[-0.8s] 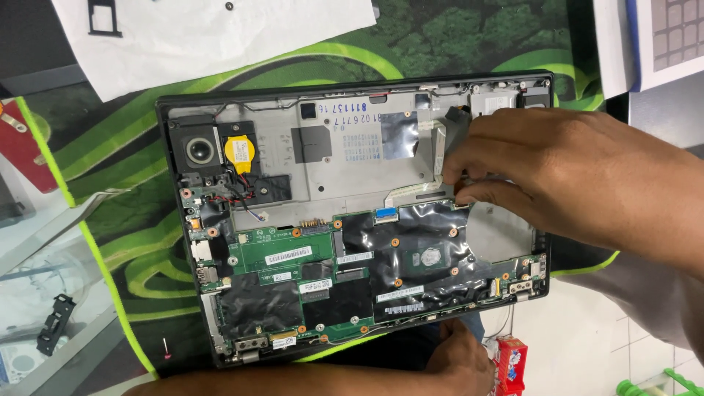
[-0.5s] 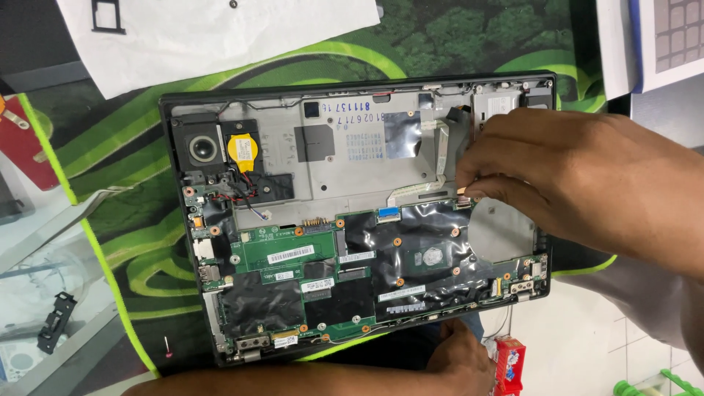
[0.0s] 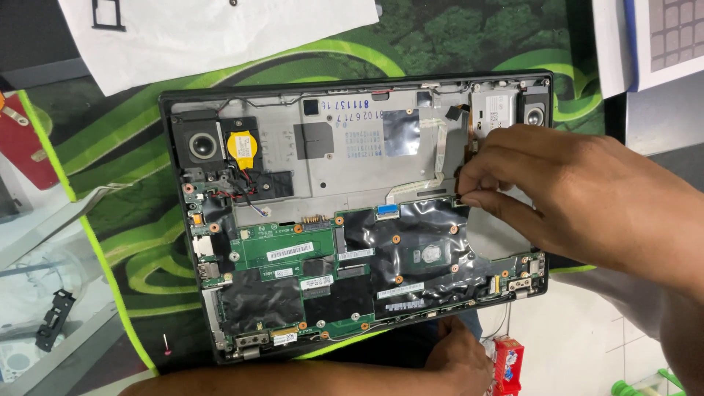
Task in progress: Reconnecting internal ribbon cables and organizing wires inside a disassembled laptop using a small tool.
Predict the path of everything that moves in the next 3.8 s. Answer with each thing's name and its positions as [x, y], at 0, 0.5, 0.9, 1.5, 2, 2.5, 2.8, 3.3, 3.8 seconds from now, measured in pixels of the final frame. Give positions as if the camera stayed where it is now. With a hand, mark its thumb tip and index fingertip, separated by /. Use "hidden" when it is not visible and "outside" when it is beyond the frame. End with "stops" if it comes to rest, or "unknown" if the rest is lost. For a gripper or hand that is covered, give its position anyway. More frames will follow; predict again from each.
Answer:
right hand: [473, 200]/[469, 193] [476, 181]/[488, 171] [455, 196]/[477, 188] [466, 180]/[467, 181] [462, 187]/[465, 191] [459, 191]/[465, 198] [456, 193]/[466, 198] [478, 202]/[466, 186] [472, 207]/[465, 192]

